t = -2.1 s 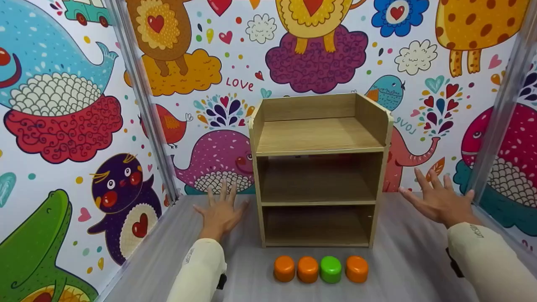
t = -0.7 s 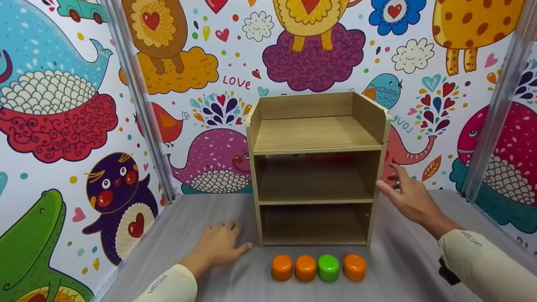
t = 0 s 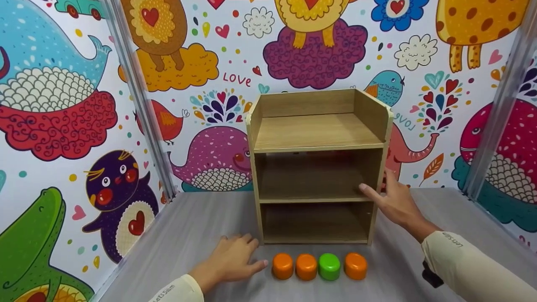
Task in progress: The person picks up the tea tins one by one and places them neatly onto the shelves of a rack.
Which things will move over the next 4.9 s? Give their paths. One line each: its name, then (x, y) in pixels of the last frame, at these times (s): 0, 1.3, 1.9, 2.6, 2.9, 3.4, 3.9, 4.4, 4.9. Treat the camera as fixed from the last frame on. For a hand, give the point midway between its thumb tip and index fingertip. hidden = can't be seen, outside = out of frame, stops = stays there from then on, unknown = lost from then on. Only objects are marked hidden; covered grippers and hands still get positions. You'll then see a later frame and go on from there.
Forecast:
left hand: (262, 259) (277, 266) (279, 271) (284, 267) (286, 267) (290, 268) stops

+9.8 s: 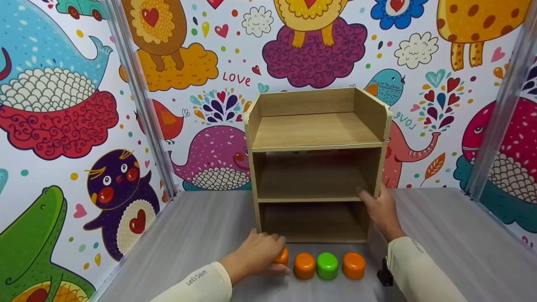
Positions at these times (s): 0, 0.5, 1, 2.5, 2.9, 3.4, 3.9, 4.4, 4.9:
orange tea tin: (280, 257) (281, 253) (279, 246) (271, 225) (269, 218) (270, 212) (270, 206) stops
left hand: (285, 265) (286, 259) (286, 253) (278, 230) (277, 221) (277, 215) (277, 210) stops

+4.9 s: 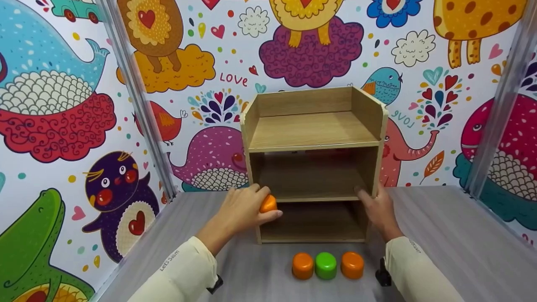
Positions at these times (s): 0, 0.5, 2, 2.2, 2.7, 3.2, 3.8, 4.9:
orange tea tin: (267, 205) (267, 203) (264, 180) (265, 178) (267, 170) (270, 161) (273, 149) (272, 138)
left hand: (274, 209) (274, 210) (271, 187) (272, 185) (274, 176) (278, 167) (281, 156) (280, 146)

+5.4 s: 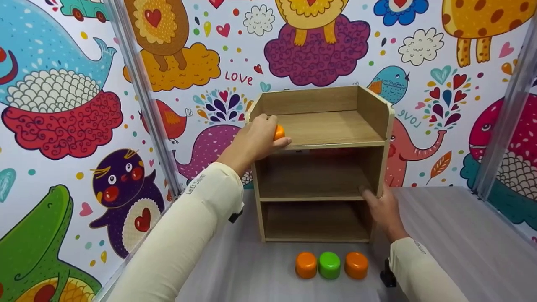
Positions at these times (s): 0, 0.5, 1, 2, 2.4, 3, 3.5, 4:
left hand: (282, 139) (281, 135) (280, 136) (280, 136) (281, 133) (280, 132) (298, 160) (300, 189)

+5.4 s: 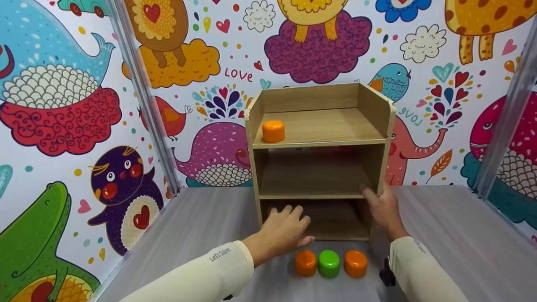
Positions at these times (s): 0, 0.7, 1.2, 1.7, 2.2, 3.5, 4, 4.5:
orange tea tin: (305, 263) (305, 263) (305, 263) (305, 263) (308, 264) (308, 264) (308, 262) (309, 252)
left hand: (310, 233) (313, 250) (314, 258) (316, 261) (317, 266) (314, 272) (315, 270) (315, 259)

